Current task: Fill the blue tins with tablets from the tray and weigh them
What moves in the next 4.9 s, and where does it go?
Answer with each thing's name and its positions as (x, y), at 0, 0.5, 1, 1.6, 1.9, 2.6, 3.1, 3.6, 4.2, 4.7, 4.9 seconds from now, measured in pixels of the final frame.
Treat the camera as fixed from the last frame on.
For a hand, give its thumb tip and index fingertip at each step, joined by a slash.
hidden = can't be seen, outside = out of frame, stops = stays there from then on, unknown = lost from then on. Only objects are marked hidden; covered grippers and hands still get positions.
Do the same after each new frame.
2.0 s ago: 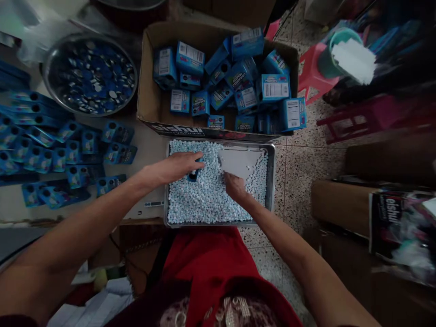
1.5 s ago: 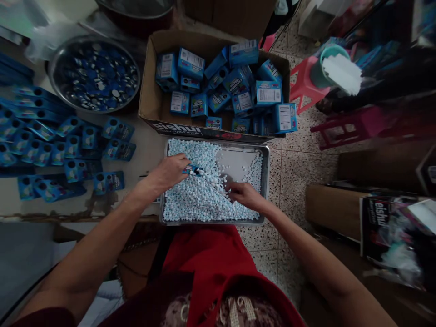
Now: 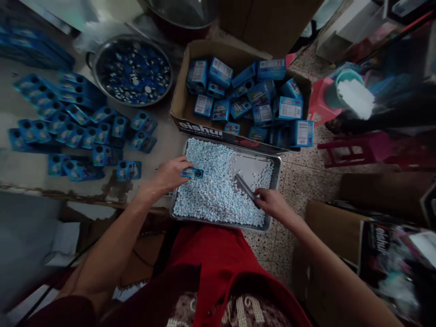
metal scoop: (246, 189) (238, 191) (228, 171) (238, 175) (231, 176) (230, 182) (230, 180) (230, 179) (232, 183) (245, 181) (223, 182)
blue tin: (192, 173) (163, 141) (163, 136) stops
blue tin: (221, 110) (221, 110) (223, 109) (206, 139) (202, 158) (207, 169) (195, 177) (204, 164) (209, 169) (201, 173) (194, 172)
left hand: (187, 175)/(193, 169) (163, 143)/(156, 135) (231, 106)/(234, 114) (200, 139)/(206, 133) (192, 156)/(203, 149) (202, 171)/(207, 163) (194, 179)/(193, 171) (197, 167)/(200, 160) (201, 171)/(208, 164) (200, 177)/(201, 168) (195, 177)/(192, 168)
right hand: (259, 200)/(255, 200) (249, 207)/(239, 202) (235, 187)/(228, 183) (259, 196)/(253, 197) (251, 193)/(244, 193) (245, 193)/(242, 192) unknown

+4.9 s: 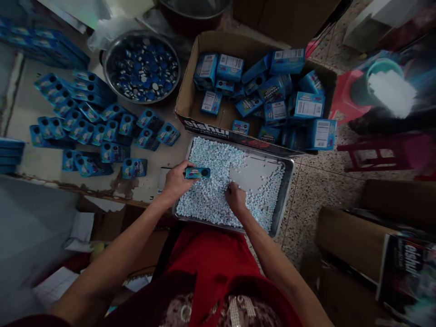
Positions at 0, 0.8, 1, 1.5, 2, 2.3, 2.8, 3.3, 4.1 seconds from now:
metal scoop: (228, 183) (238, 193) (237, 193) (245, 191) (249, 167) (236, 165) (240, 178) (256, 192) (233, 184)
blue tin: (198, 173) (216, 173) (217, 174) (206, 172) (152, 153) stops
blue tin: (275, 111) (275, 111) (275, 111) (275, 111) (275, 111) (275, 111) (277, 110) (217, 151) (210, 167)
left hand: (198, 178)/(196, 169) (207, 175)/(213, 169) (207, 178)/(214, 170) (203, 178)/(204, 168) (154, 165)/(143, 155) (191, 128)/(192, 119) (287, 107)/(274, 100) (223, 147)/(211, 142) (211, 182)/(208, 157)
right hand: (232, 192)/(229, 188) (252, 207)/(246, 205) (252, 211)/(246, 208) (259, 212)/(258, 208) (251, 181)/(252, 180) (241, 182)/(235, 176) (244, 194)/(238, 188) (274, 215)/(274, 218) (241, 188)/(239, 190)

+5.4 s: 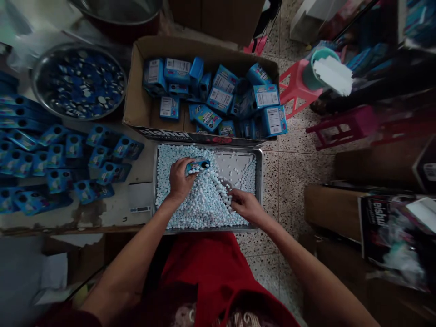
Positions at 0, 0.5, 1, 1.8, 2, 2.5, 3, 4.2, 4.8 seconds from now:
metal scoop: (221, 183) (221, 184) (231, 185) (210, 179) (207, 181) (212, 187) (232, 192) (222, 185) (218, 194)
blue tin: (198, 166) (202, 170) (199, 168) (186, 166) (188, 168) (196, 170) (187, 178) (168, 182) (165, 185)
left hand: (199, 171)/(194, 162) (198, 176)/(198, 164) (199, 175)/(193, 165) (185, 169)/(179, 161) (185, 172)/(182, 162) (187, 176)/(188, 164) (182, 183)/(181, 174) (163, 194)/(157, 183) (160, 194)/(153, 185)
right hand: (234, 205)/(227, 200) (231, 198)/(228, 197) (242, 201)/(240, 199) (221, 198)/(216, 197) (222, 195)/(217, 194) (222, 197)/(219, 197) (244, 208)/(241, 206) (235, 192)/(230, 188) (229, 197)/(225, 196)

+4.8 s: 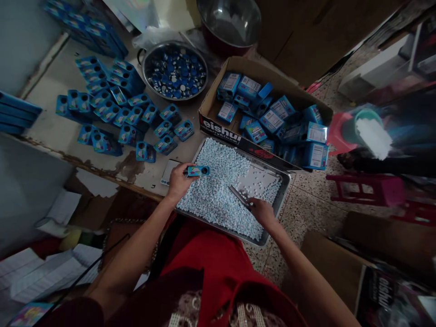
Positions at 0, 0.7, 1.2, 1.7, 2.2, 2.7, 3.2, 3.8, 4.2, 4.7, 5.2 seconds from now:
metal scoop: (240, 197) (228, 186) (243, 188) (254, 188) (266, 186) (250, 168) (237, 179) (232, 180) (232, 183) (238, 192) (238, 182)
blue tin: (198, 171) (204, 173) (153, 176) (144, 151) stops
blue tin: (316, 133) (316, 133) (316, 133) (316, 133) (321, 124) (218, 148) (212, 158) (215, 163) (215, 169) (209, 165) (212, 163)
left hand: (200, 176)/(197, 166) (202, 178)/(203, 168) (154, 177)/(145, 174) (193, 146)/(185, 132) (322, 131)/(320, 120) (219, 157)/(217, 142) (212, 161)/(213, 152) (210, 166)/(217, 159) (211, 170)/(219, 164) (210, 169)/(210, 160) (212, 166)/(215, 158)
right hand: (250, 204)/(246, 202) (240, 194)/(234, 192) unknown

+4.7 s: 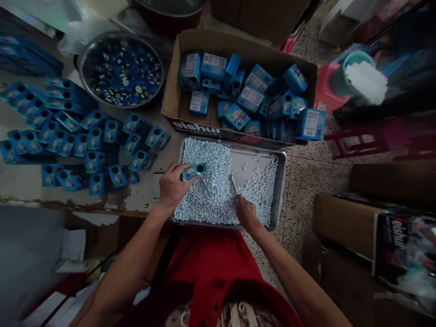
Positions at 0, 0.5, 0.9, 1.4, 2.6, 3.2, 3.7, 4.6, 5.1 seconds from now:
metal scoop: (234, 186) (230, 179) (229, 181) (231, 185) (224, 181) (225, 190) (246, 190) (225, 189) (249, 182)
blue tin: (193, 171) (196, 168) (207, 168) (211, 169) (199, 170) (203, 175) (197, 177) (196, 182) (138, 198)
left hand: (194, 176)/(191, 167) (196, 171)/(196, 163) (201, 171)/(208, 162) (203, 173)/(211, 163) (196, 174)/(198, 165) (197, 180)/(204, 169) (201, 183)/(194, 173) (197, 188)/(194, 178) (143, 203)/(131, 200)
right hand: (241, 205)/(236, 199) (241, 198)/(229, 188) (247, 193)/(240, 193) (245, 195)/(238, 194) (238, 196)/(232, 189) (238, 197)/(232, 197) (259, 198)/(252, 194) (235, 192)/(228, 191) (256, 194)/(255, 192)

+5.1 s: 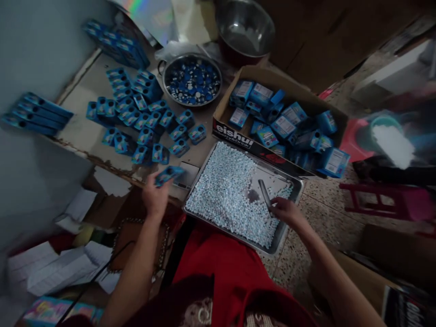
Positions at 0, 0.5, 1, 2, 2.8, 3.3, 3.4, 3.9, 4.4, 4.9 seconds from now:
metal scoop: (265, 195) (249, 175) (250, 184) (250, 181) (249, 198) (251, 192) (252, 190) (256, 186) (257, 186) (249, 192)
blue tin: (168, 175) (157, 162) stops
blue tin: (266, 136) (266, 136) (272, 137) (235, 165) (229, 172) (241, 170) (240, 170) (238, 169) (238, 170) (245, 174)
right hand: (270, 208)/(268, 206) (250, 190)/(248, 184) (252, 201)/(247, 195) (266, 199)/(259, 198) (252, 211)/(251, 208) (253, 207)/(251, 200) (257, 209)/(253, 202) (268, 200)/(260, 196) (269, 199)/(263, 197) (250, 207)/(248, 205)

